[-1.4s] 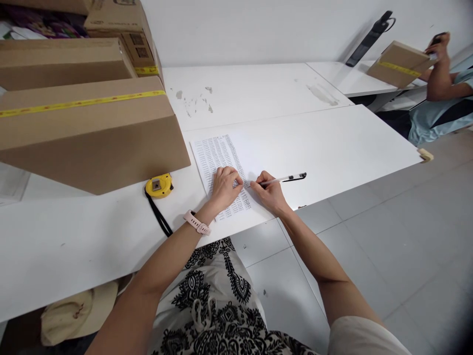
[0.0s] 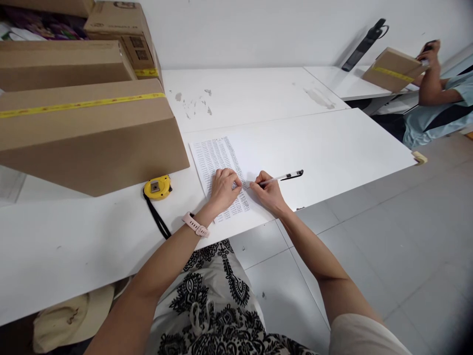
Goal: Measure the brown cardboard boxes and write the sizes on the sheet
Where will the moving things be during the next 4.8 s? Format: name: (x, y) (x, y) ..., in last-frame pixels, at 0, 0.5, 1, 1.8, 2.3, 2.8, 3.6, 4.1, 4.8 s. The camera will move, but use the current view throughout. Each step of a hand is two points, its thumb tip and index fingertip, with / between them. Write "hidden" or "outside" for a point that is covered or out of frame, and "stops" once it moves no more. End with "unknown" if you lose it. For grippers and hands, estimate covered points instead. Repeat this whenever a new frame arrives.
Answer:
black and white pen: (277, 178) (276, 179) (276, 179) (279, 180) (278, 175) (277, 176) (269, 193) (204, 223) (204, 223)
right hand: (251, 183)/(259, 187) (250, 183)/(259, 188) (250, 183)/(259, 188) (252, 179)/(258, 181) (252, 182)/(260, 186) (251, 182)/(259, 186) (257, 178)/(251, 174) (258, 177)/(254, 163) (174, 186)/(165, 179)

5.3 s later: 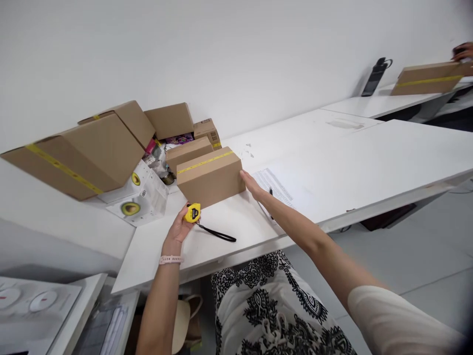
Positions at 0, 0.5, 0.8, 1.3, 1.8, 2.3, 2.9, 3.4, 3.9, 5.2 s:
yellow tape measure: (193, 213) (175, 212) (206, 206) (164, 206) (160, 196) (167, 194) (165, 198) (165, 200) (165, 199) (238, 256)
brown cardboard box with yellow tape: (211, 177) (217, 197) (212, 198) stops
left hand: (188, 208)/(188, 205) (178, 208)/(179, 192) (217, 213)/(201, 177) (170, 205)/(171, 196) (162, 191)/(163, 191) (168, 188)/(170, 189) (167, 192)/(170, 194) (168, 194)/(169, 196) (171, 195)/(170, 196) (231, 236)/(237, 221)
right hand: (241, 171)/(238, 168) (237, 177)/(236, 170) (209, 194)/(209, 197) (255, 160)/(261, 161) (241, 173)/(247, 173) (238, 175)/(247, 179) (239, 175)/(247, 179) (239, 175)/(248, 179) (238, 176)/(245, 181) (214, 170)/(218, 171)

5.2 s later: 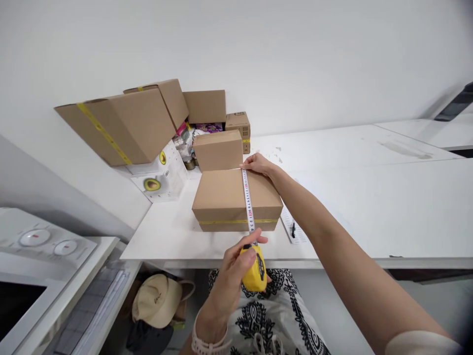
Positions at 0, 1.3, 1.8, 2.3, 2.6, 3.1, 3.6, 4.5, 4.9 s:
yellow tape measure: (253, 268) (248, 298) (246, 301) (186, 269) (192, 243) (180, 226) (231, 254) (282, 283) (281, 298)
brown cardboard box with yellow tape: (237, 199) (237, 199) (237, 199) (237, 199) (239, 200) (248, 196) (242, 193) stops
left hand: (254, 247)/(260, 230) (246, 272)/(257, 247) (246, 272)/(256, 247) (189, 259)/(184, 231) (189, 236)/(194, 218) (175, 219)/(193, 196) (237, 235)/(252, 228) (287, 256)/(290, 239) (285, 274)/(289, 249)
right hand: (245, 167)/(247, 168) (243, 168)/(246, 167) (239, 172)/(247, 170) (291, 153)/(283, 151) (285, 215)/(277, 205) (287, 190)/(289, 174) (274, 162)/(267, 158) (250, 165)/(243, 164) (250, 165)/(243, 165)

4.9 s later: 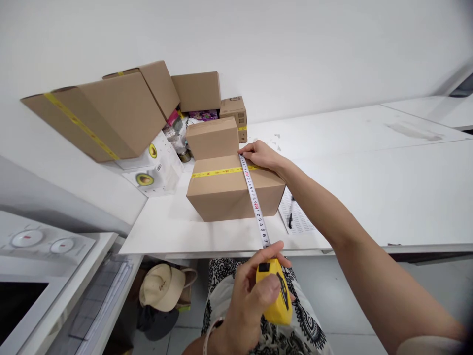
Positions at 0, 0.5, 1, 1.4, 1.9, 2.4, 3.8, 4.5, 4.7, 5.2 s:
black and white pen: (291, 212) (291, 212) (291, 212) (291, 212) (291, 213) (366, 202) (353, 202) stops
yellow tape measure: (273, 292) (260, 293) (268, 289) (300, 262) (260, 226) (254, 209) (249, 212) stops
left hand: (275, 275)/(281, 246) (261, 277)/(270, 247) (283, 310)/(263, 242) (311, 281)/(290, 222) (265, 228)/(265, 209) (271, 216)/(269, 203) (329, 247)/(326, 220) stops
right hand: (244, 156)/(237, 156) (244, 156)/(237, 156) (310, 129)/(303, 125) (319, 247)/(312, 239) (296, 203)/(293, 206) (340, 197)/(335, 198) (324, 207)/(331, 210) stops

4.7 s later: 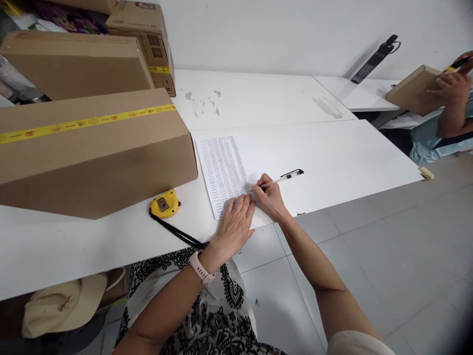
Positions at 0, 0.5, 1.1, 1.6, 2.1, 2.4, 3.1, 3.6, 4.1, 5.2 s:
black and white pen: (277, 180) (277, 180) (279, 181) (279, 178) (277, 178) (277, 179) (277, 178) (277, 178) (278, 178) (229, 205)
left hand: (253, 225)/(254, 201) (251, 225)/(256, 201) (252, 225)/(257, 204) (252, 225)/(256, 204) (252, 225)/(255, 205) (251, 225)/(257, 205) (252, 224)/(256, 204) (252, 225)/(257, 204) (252, 225)/(257, 204) (176, 212)/(166, 197)
right hand: (254, 187)/(260, 189) (254, 186)/(260, 189) (255, 180)/(259, 182) (253, 184)/(259, 189) (253, 184)/(260, 189) (253, 184)/(259, 188) (254, 184)/(260, 188) (254, 184)/(261, 187) (255, 184)/(261, 188) (263, 182)/(260, 169)

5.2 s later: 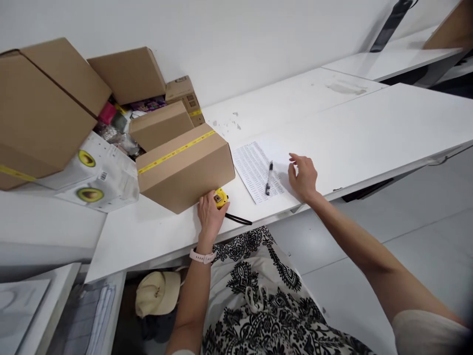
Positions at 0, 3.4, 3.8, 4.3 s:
yellow tape measure: (220, 199) (132, 209) (132, 213) (132, 214)
left hand: (226, 204)/(217, 194) (130, 202)/(142, 205) (128, 205)/(141, 213) (128, 206)/(140, 215)
right hand: (289, 169)/(285, 159) (228, 155)/(236, 155) stops

